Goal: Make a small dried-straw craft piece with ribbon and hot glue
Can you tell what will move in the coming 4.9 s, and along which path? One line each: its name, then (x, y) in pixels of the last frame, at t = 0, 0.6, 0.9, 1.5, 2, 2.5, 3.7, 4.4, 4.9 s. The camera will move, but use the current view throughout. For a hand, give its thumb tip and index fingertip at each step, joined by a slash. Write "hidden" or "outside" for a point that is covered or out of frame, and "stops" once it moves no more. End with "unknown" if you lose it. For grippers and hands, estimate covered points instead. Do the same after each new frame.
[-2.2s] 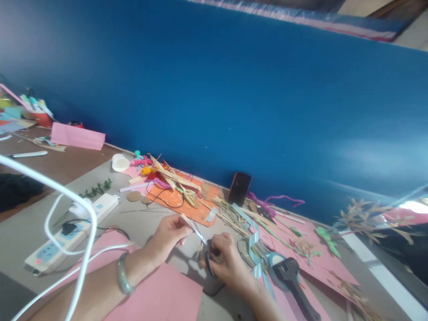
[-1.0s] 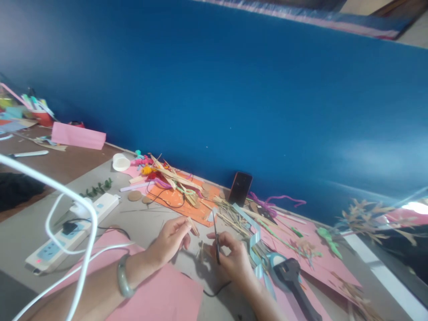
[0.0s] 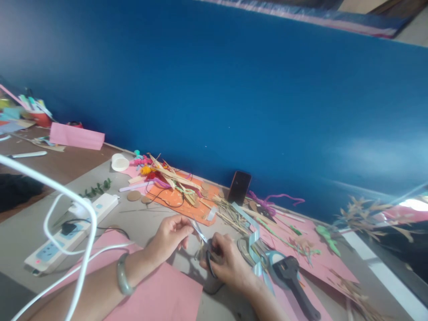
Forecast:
black-handled scissors: (205, 243) (206, 244) (206, 245) (208, 246) (210, 246) (213, 244) stops
short dried straw strip: (194, 228) (195, 229) (194, 229) (195, 230) (195, 231) (193, 228) (200, 246) stops
left hand: (193, 227)/(194, 231) (193, 228)/(194, 234) (193, 229)/(194, 235) (193, 230)/(194, 235) (194, 231)/(194, 236) (194, 232)/(194, 233) (201, 249)/(198, 249) (206, 247)/(200, 249) (206, 252)/(201, 254)
right hand: (206, 260)/(216, 255) (207, 262)/(218, 257) (206, 263)/(218, 258) (206, 262)/(219, 258) (212, 259)/(224, 256) (213, 259)/(222, 254) (203, 252)/(217, 255) (201, 258)/(213, 255) (200, 259)/(213, 256)

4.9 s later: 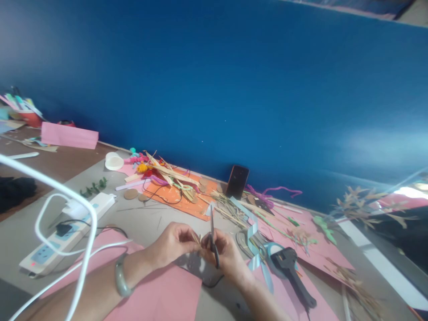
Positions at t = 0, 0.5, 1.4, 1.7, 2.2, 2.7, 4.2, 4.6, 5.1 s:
short dried straw strip: (197, 240) (196, 238) (195, 240) (197, 241) (187, 221) (189, 223) (188, 225) (191, 226) (193, 229)
left hand: (204, 247)/(199, 249) (202, 247)/(197, 252) (200, 247)/(197, 252) (201, 244)/(197, 250) (192, 227)/(192, 227) (194, 230)/(194, 230) (191, 226)/(193, 232) (190, 222)/(195, 232) (192, 228)/(196, 233)
right hand: (198, 254)/(211, 250) (200, 251)/(211, 249) (198, 253)/(210, 249) (201, 249)/(212, 246) (210, 257)/(219, 246) (210, 264)/(221, 251) (209, 248)/(223, 246) (211, 240)/(224, 242) (210, 255)/(221, 247)

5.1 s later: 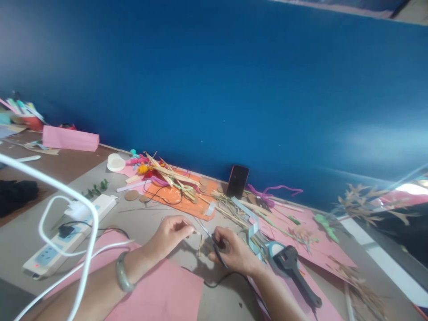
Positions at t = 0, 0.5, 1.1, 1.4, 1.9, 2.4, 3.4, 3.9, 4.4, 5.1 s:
short dried straw strip: (194, 229) (194, 232) (195, 234) (195, 235) (196, 231) (196, 234) (197, 235) (198, 240) (199, 245) (200, 247)
left hand: (193, 228)/(197, 233) (193, 234)/(199, 237) (194, 235)/(197, 241) (196, 234)/(199, 239) (193, 228)/(199, 236) (193, 233)/(199, 240) (196, 232)/(201, 240) (195, 234)/(199, 244) (198, 245)/(197, 255) (197, 246)/(199, 256)
right hand: (211, 254)/(222, 247) (213, 263)/(224, 250) (213, 261)/(225, 249) (215, 255)/(226, 248) (214, 255)/(224, 246) (214, 263)/(225, 250) (215, 251)/(227, 247) (209, 243)/(216, 250) (203, 247)/(207, 251) (201, 249)/(209, 253)

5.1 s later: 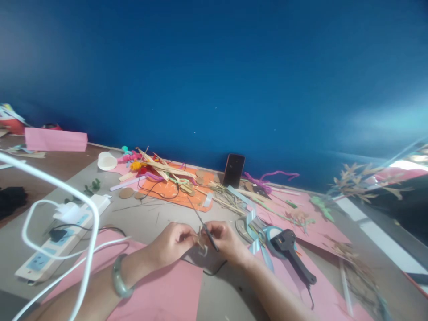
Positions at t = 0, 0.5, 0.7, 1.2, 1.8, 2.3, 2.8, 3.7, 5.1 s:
black-handled scissors: (204, 227) (209, 224) (214, 219) (212, 221) (207, 228) (205, 231) (205, 233) (221, 219) (209, 229)
short dried straw strip: (198, 238) (196, 239) (194, 237) (195, 228) (194, 228) (192, 227) (193, 230) (195, 232) (163, 222)
left hand: (195, 238)/(198, 247) (192, 237)/(196, 247) (192, 234)/(196, 245) (192, 223)/(200, 235) (190, 222)/(198, 237) (188, 222)/(198, 231) (189, 224)/(200, 236) (192, 226)/(197, 237) (196, 239)/(197, 243)
right hand: (198, 240)/(207, 243) (202, 236)/(210, 238) (207, 231)/(213, 234) (205, 228)/(211, 232) (208, 241)/(218, 239) (210, 246)/(220, 242) (207, 248)/(220, 243) (214, 225)/(222, 232) (217, 238)/(217, 239)

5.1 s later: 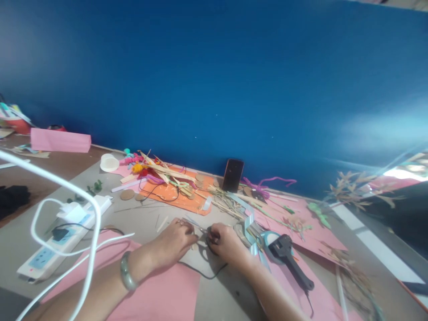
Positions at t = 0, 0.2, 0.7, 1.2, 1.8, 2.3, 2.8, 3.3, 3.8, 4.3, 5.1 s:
black-handled scissors: (207, 233) (207, 233) (212, 225) (207, 229) (206, 231) (204, 233) (204, 233) (204, 234) (205, 234) (205, 234) (206, 228)
short dried straw strip: (197, 239) (197, 236) (197, 236) (194, 235) (184, 217) (185, 217) (185, 217) (186, 217) (187, 220) (196, 236) (194, 231)
left hand: (194, 242)/(196, 246) (193, 240)/(195, 246) (198, 233)/(199, 237) (198, 232)/(195, 236) (187, 217)/(187, 223) (187, 220)/(189, 225) (187, 221)/(189, 226) (189, 220)/(189, 225) (190, 220)/(188, 226) (197, 246)/(197, 249) (197, 230)/(194, 234)
right hand: (215, 242)/(216, 242) (215, 242)/(215, 242) (201, 242)/(208, 238) (195, 245)/(207, 241) (207, 250)/(216, 240) (203, 251)/(216, 245) (200, 249)/(217, 246) (200, 247)/(217, 247) (202, 242)/(217, 247) (204, 239)/(211, 244) (205, 238)/(212, 241)

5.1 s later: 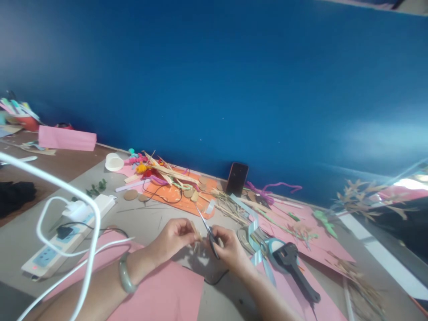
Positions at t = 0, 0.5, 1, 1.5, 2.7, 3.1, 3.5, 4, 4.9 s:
short dried straw strip: (199, 236) (184, 215) (186, 216) (187, 218) (190, 220) (189, 220) (191, 220) (190, 221) (190, 225)
left hand: (201, 235)/(197, 239) (190, 223)/(188, 225) (191, 225)/(188, 227) (191, 225)/(189, 227) (192, 224)/(187, 231) (191, 223)/(191, 221) (192, 222)/(192, 227) (192, 223)/(192, 227) (195, 226)/(192, 229)
right hand: (208, 243)/(215, 246) (206, 252)/(214, 247) (204, 253)/(214, 250) (203, 253)/(216, 252) (207, 248)/(218, 249) (204, 250)/(215, 250) (202, 250)/(213, 249) (200, 249)/(214, 251) (205, 238)/(218, 247)

